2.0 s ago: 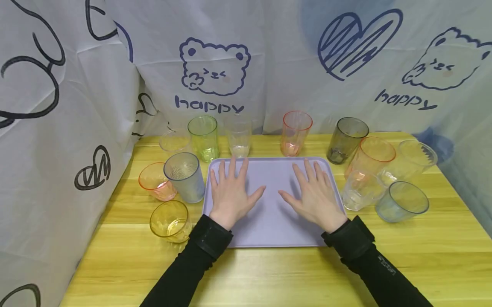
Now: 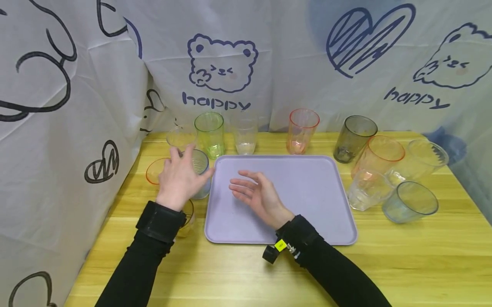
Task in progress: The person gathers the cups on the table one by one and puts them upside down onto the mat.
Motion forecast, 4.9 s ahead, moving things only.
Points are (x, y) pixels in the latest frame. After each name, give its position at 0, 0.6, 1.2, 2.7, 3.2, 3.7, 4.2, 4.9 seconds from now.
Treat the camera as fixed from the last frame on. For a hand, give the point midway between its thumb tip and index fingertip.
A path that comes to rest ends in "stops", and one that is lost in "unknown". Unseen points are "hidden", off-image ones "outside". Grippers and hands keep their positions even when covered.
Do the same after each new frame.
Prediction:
tall blue plastic cup: (197, 174) (197, 169) (237, 144) (279, 161) (285, 162) (284, 168) (282, 170) (245, 155)
left hand: (205, 155) (203, 154) (233, 134) (260, 153) (272, 163) (277, 167) (276, 170) (245, 156)
right hand: (243, 173) (247, 174) (272, 168) (299, 152) (295, 156) (283, 161) (277, 163) (289, 153)

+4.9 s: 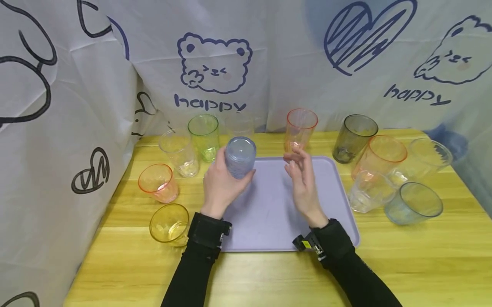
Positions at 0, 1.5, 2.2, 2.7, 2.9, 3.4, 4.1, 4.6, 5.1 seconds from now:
tall blue plastic cup: (241, 159) (223, 156) stops
left hand: (241, 159) (224, 155) (223, 156) (223, 156) (223, 154) (227, 144) (267, 133) (273, 141) (273, 143)
right hand: (287, 156) (282, 165) (283, 167) (283, 167) (284, 168) (291, 166) (304, 138) (300, 124) (294, 123)

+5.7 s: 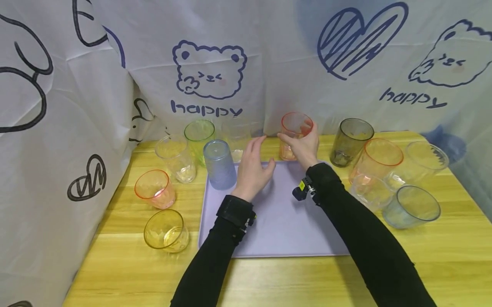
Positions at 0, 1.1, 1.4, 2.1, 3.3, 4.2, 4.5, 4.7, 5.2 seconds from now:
tall pink transparent cup: (294, 136) (297, 158) (295, 162) (292, 165) (283, 170) (279, 179) (276, 179) stops
left hand: (267, 148) (269, 159) (268, 160) (272, 162) (267, 166) (272, 165) stops
right hand: (289, 128) (307, 149) (306, 152) (302, 155) (302, 166) (277, 179) (272, 179) (272, 181) (268, 182)

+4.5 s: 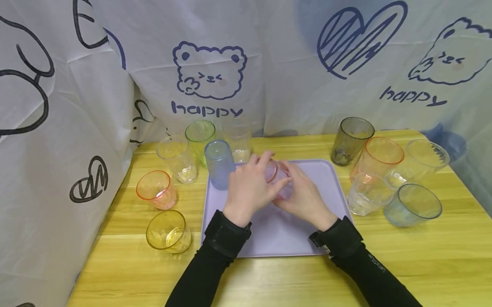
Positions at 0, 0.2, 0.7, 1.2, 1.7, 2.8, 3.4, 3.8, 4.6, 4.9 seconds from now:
tall pink transparent cup: (278, 178) (277, 179) (275, 180) (275, 163) (267, 153) (252, 161) stops
left hand: (278, 166) (278, 166) (276, 167) (244, 145) (225, 144) (222, 148) stops
right hand: (273, 178) (273, 181) (269, 182) (267, 168) (259, 158) (248, 164) (251, 167) stops

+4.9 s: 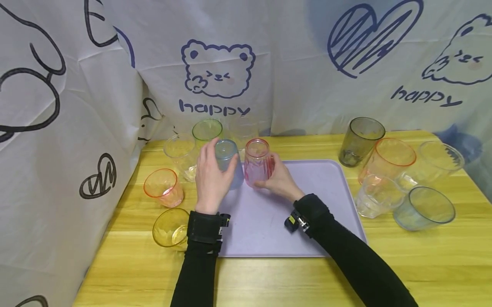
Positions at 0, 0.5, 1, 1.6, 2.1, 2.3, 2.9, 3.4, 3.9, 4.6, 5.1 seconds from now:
tall dark gray transparent cup: (361, 142) (361, 142) (361, 142) (361, 142) (361, 142) (361, 142) (361, 142) (361, 142) (359, 143) (348, 126) (341, 126)
left hand: (227, 147) (228, 144) (238, 145) (261, 148) (289, 148) (298, 147) (310, 152) (313, 151) (314, 152) (309, 151) (298, 145)
right hand: (258, 168) (264, 161) (272, 158) (289, 154) (320, 138) (331, 130) (348, 126) (347, 130) (344, 135) (339, 123) (340, 124)

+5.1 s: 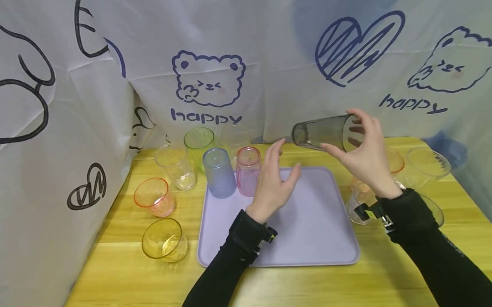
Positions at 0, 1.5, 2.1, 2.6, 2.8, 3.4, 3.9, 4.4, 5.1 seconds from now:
tall dark gray transparent cup: (327, 134) (296, 184) (288, 187) (295, 188) (296, 189) (296, 189) (302, 178) (292, 166) (278, 171)
left hand: (289, 152) (277, 149) (289, 155) (298, 161) (298, 161) (298, 164) (285, 156) (250, 154) (241, 161)
right hand: (329, 131) (306, 187) (307, 184) (294, 186) (291, 186) (289, 187) (292, 176) (287, 165) (276, 172)

